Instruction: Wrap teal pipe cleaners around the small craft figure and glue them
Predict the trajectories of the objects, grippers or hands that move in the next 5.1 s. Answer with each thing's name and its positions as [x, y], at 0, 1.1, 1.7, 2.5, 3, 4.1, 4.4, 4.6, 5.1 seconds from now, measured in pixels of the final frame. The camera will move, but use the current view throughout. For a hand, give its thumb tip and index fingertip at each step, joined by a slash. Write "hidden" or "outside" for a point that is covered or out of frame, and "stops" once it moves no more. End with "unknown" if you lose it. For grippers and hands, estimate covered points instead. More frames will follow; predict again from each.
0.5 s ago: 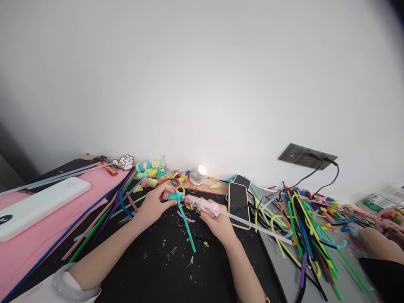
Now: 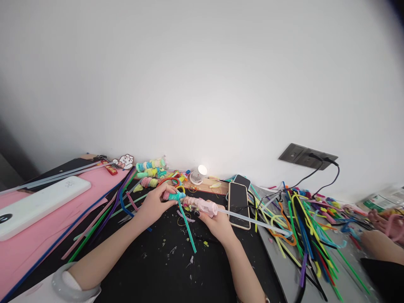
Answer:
craft figure wrapped in teal pipe cleaner: [175, 197] [175, 198] [175, 199] [177, 200] [178, 201] [182, 210] [183, 212] [185, 217] [187, 221]
right hand: [199, 211]/[199, 214] [199, 210]/[197, 210] [200, 209]/[198, 211] [200, 208]/[196, 206] [205, 205]/[204, 204] [185, 219]/[191, 221] [194, 210]/[196, 220] [195, 208]/[197, 219] [196, 207]/[200, 219]

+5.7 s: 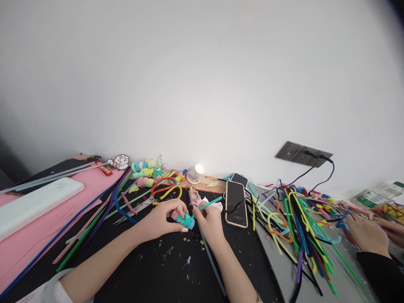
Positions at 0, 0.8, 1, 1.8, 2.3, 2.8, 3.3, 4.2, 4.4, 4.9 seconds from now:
craft figure wrapped in teal pipe cleaner: [185, 221] [183, 213] [183, 214] [184, 217] [181, 216] [181, 209] [175, 199] [173, 195] stops
pink hot glue gun: [196, 199] [196, 199] [196, 199] [196, 199] [196, 199] [196, 199] [196, 199] [206, 193] [202, 202] [201, 204]
left hand: [185, 228]/[180, 221] [183, 219]/[183, 212] [183, 221]/[184, 215] [183, 224]/[186, 217] [184, 221]/[182, 218] [181, 211]/[179, 211] [177, 202]/[174, 200] [176, 199]/[170, 191] stops
right hand: [193, 206]/[198, 218] [193, 207]/[191, 213] [193, 209]/[195, 218] [192, 208]/[195, 219] [189, 210]/[192, 220] [194, 213]/[199, 222] [191, 224]/[186, 221] [206, 202]/[205, 193] [198, 208]/[198, 211] [196, 210]/[194, 214]

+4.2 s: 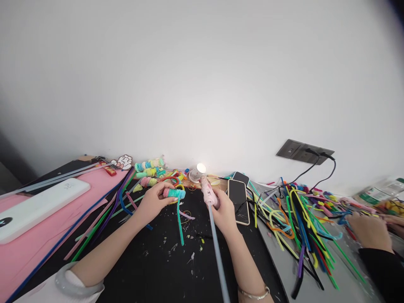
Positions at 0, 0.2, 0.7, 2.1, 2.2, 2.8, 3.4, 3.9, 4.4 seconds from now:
craft figure wrapped in teal pipe cleaner: [175, 194] [175, 194] [175, 195] [175, 196] [175, 196] [176, 197] [174, 190] [182, 201] [187, 213]
pink hot glue gun: [208, 192] [204, 200] [203, 202] [205, 200] [205, 200] [205, 200] [198, 202] [194, 197] [194, 197]
left hand: [179, 197]/[173, 190] [178, 197]/[173, 190] [178, 198]/[174, 191] [179, 199]/[175, 192] [179, 199]/[175, 193] [177, 200]/[176, 195] [178, 194]/[171, 188] [183, 205]/[182, 199] [184, 215]/[186, 211]
right hand: [208, 201]/[207, 192] [201, 206]/[200, 209] [199, 208]/[197, 212] [200, 205]/[198, 209] [201, 206]/[199, 211] [201, 205]/[199, 207] [209, 211]/[203, 196] [191, 212]/[193, 218] [198, 202]/[200, 215]

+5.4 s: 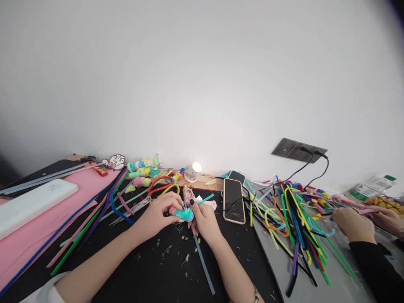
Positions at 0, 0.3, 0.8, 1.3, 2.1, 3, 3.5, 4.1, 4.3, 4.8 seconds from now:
left hand: [180, 216]/[178, 215] [180, 217]/[182, 209] [185, 214]/[182, 210] [186, 214]/[183, 209] [183, 217]/[180, 215] [182, 218]/[180, 214] [187, 215]/[188, 208] [185, 220]/[178, 218] stops
right hand: [190, 198]/[191, 224] [191, 198]/[192, 222] [191, 199]/[194, 219] [194, 199]/[194, 215] [193, 200]/[191, 217] [193, 201]/[193, 217] [195, 200]/[194, 214] [190, 202]/[187, 214] stops

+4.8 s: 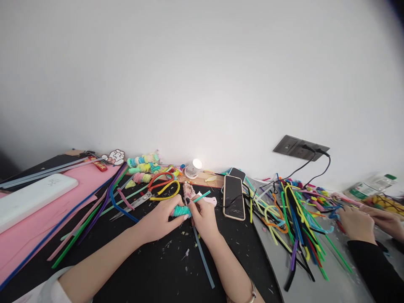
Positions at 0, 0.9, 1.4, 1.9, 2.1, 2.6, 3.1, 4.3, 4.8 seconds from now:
craft figure wrapped in teal pipe cleaner: [181, 211] [177, 200] [167, 187] [168, 188] [168, 188] [170, 190] [170, 190] [172, 192] [170, 189]
pink hot glue gun: [189, 194] [189, 194] [192, 198] [202, 187] [206, 191] [198, 197] [199, 196] [203, 192] [192, 198]
left hand: [185, 214]/[178, 214] [179, 203]/[174, 204] [170, 188]/[164, 187] [169, 190]/[168, 186] [169, 190]/[168, 186] [170, 192]/[169, 189] [171, 193]/[170, 190] [172, 194]/[171, 191] [173, 192]/[170, 188]
right hand: [189, 200]/[189, 209] [190, 203]/[189, 214] [205, 209]/[197, 191] [208, 197]/[206, 184] [203, 197]/[200, 192] [194, 204]/[190, 201] [195, 203]/[193, 206] [202, 198]/[199, 196] [200, 205]/[196, 189]

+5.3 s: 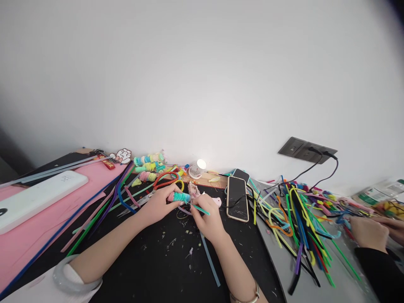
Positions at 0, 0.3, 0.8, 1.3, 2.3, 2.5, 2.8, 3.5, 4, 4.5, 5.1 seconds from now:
craft figure wrapped in teal pipe cleaner: [181, 197] [182, 202] [185, 208] [185, 209] [186, 205] [186, 205] [185, 205] [184, 204] [182, 204] [180, 196] [175, 191]
left hand: [182, 200]/[180, 200] [182, 204]/[183, 204] [183, 210]/[184, 209] [183, 211]/[185, 210] [187, 208]/[187, 202] [187, 207]/[189, 201] [189, 209]/[191, 204] [188, 209]/[187, 206] [186, 208]/[186, 205] [181, 198]/[180, 195] [177, 192]/[177, 189]
right hand: [193, 204]/[192, 211] [196, 201]/[193, 208] [198, 199]/[196, 207] [194, 199]/[196, 207] [194, 197]/[197, 201] [195, 198]/[196, 202] [195, 199]/[195, 204] [194, 201]/[191, 204] [196, 201]/[193, 205] [191, 208]/[187, 218] [208, 210]/[201, 192]

